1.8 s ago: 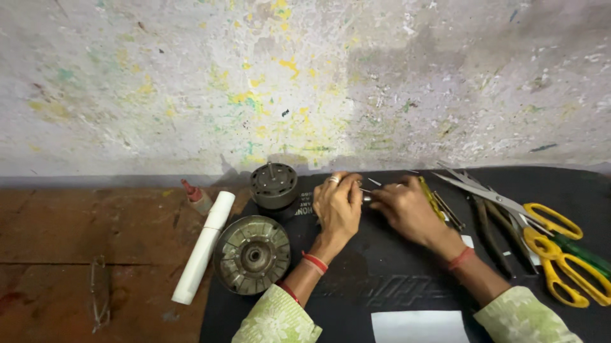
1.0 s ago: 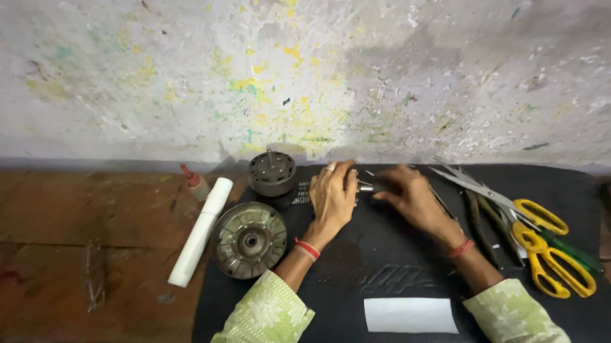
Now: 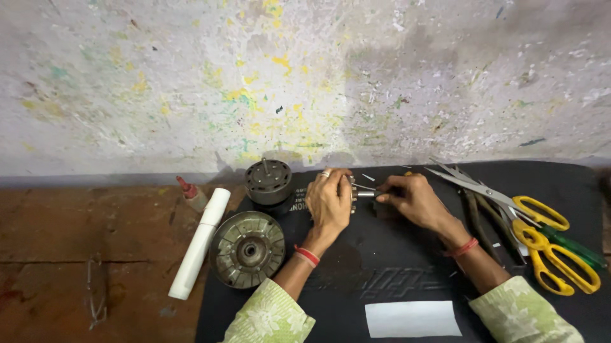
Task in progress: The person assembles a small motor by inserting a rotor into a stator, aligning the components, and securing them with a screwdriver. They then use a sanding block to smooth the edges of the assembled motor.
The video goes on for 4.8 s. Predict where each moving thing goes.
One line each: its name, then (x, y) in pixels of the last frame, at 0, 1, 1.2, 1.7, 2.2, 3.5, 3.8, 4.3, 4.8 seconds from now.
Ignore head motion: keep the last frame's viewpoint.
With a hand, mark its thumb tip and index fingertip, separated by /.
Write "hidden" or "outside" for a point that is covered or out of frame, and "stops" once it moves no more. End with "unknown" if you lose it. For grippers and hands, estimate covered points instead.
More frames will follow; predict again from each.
green sandpaper piece: (386, 198) (382, 201) (388, 196) (421, 170) (378, 171) (351, 195) (358, 184) (350, 196) (369, 190)
left hand: (345, 177)/(349, 173) (342, 177)/(347, 172) (342, 174)/(348, 170) (364, 197)/(338, 164) (357, 198)/(339, 169) (372, 209)/(338, 168) (374, 210)/(330, 168) (367, 205)/(323, 164) (372, 208)/(322, 165)
right hand: (380, 198)/(383, 190) (376, 201)/(379, 195) (381, 197)/(384, 190) (433, 161)/(431, 152) (378, 177)/(384, 163) (349, 199)/(355, 179) (355, 190)/(358, 182) (351, 198)/(352, 177) (362, 190)/(364, 196)

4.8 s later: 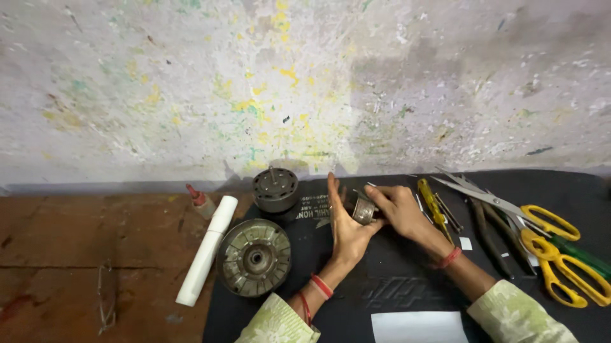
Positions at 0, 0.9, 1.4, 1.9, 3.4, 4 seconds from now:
green sandpaper piece: (375, 202) (356, 208) (373, 201) (368, 200) (354, 207) (353, 204)
right hand: (368, 202)/(371, 209) (359, 219)/(359, 197) (363, 203)/(363, 192) (368, 204)/(367, 195) (363, 216)/(354, 203) (360, 217)/(350, 205)

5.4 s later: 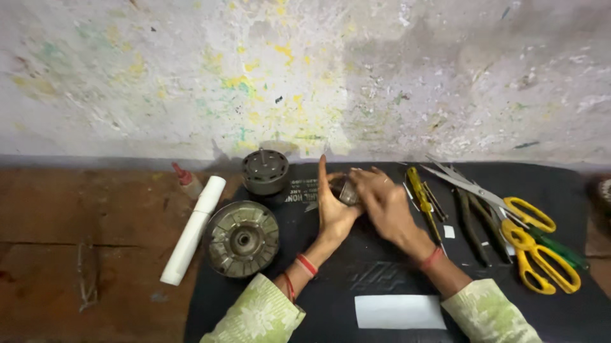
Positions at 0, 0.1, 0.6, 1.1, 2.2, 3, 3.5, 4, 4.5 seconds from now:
green sandpaper piece: hidden hidden hidden hidden hidden (371, 193) (375, 198) (379, 212) (376, 219)
left hand: (371, 203)/(326, 160) (367, 206)/(327, 161) (366, 201)/(324, 160) (370, 201)/(325, 158) (355, 183)/(325, 157) (371, 208)/(331, 162) (372, 209)/(335, 156) (358, 187)/(347, 166) (351, 187)/(351, 171)
right hand: (363, 192)/(355, 179) (363, 189)/(356, 175) (359, 203)/(349, 193) (365, 201)/(355, 187) (360, 205)/(350, 193) (370, 194)/(363, 180) (373, 179)/(370, 174) (371, 201)/(374, 178) (370, 209)/(376, 202)

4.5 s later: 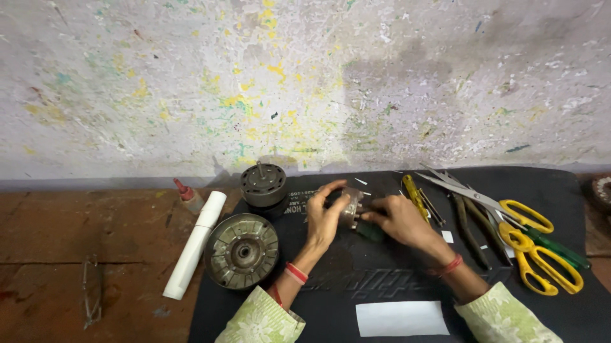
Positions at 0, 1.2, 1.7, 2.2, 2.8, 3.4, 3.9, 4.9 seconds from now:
green sandpaper piece: (370, 228) (373, 185) (358, 204) (358, 200) (356, 200) (356, 201) (353, 197) (347, 200)
left hand: (345, 197)/(344, 182) (364, 229)/(353, 183) (371, 227)/(351, 182) (367, 223)/(352, 187) (367, 224)/(351, 190) (367, 224)/(349, 188) stops
right hand: (364, 218)/(371, 212) (379, 191)/(371, 173) (364, 194)/(365, 172) (361, 197)/(360, 190) (354, 197)/(356, 188) (352, 198)/(358, 185) (348, 204)/(350, 184) (346, 207)/(348, 184)

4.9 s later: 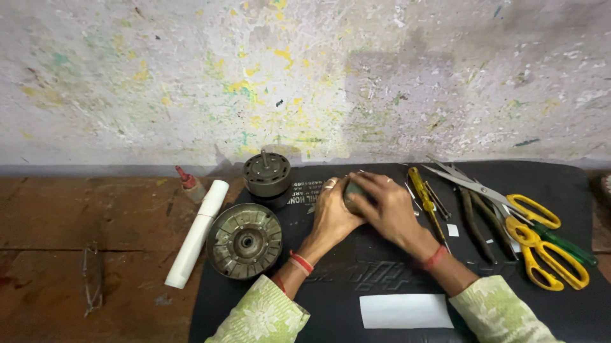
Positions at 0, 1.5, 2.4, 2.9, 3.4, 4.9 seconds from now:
green sandpaper piece: (354, 191) (356, 197) (359, 185) (358, 195) (370, 188) (372, 188)

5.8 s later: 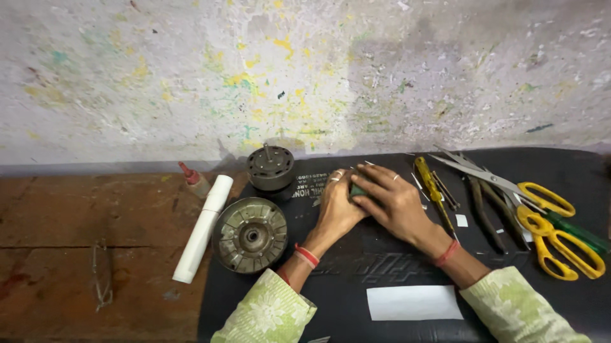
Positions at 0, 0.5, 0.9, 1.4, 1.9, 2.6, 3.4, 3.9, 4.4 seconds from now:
green sandpaper piece: (358, 188) (372, 178) (389, 179) (379, 185) (375, 180) (373, 181) (375, 178) stops
left hand: (375, 202)/(362, 172) (381, 208)/(362, 171) (382, 210)/(362, 163) (383, 217)/(352, 156) (375, 203)/(356, 177) (376, 204)/(359, 178) (378, 203)/(360, 180) (383, 212)/(359, 166) (374, 214)/(351, 159)
right hand: (357, 193)/(355, 171) (371, 174)/(371, 166) (395, 161)/(382, 171) (373, 183)/(367, 171) (365, 179)/(365, 171) (362, 177)/(363, 167) (365, 176)/(367, 174) (379, 173)/(372, 168) (375, 173)/(371, 170)

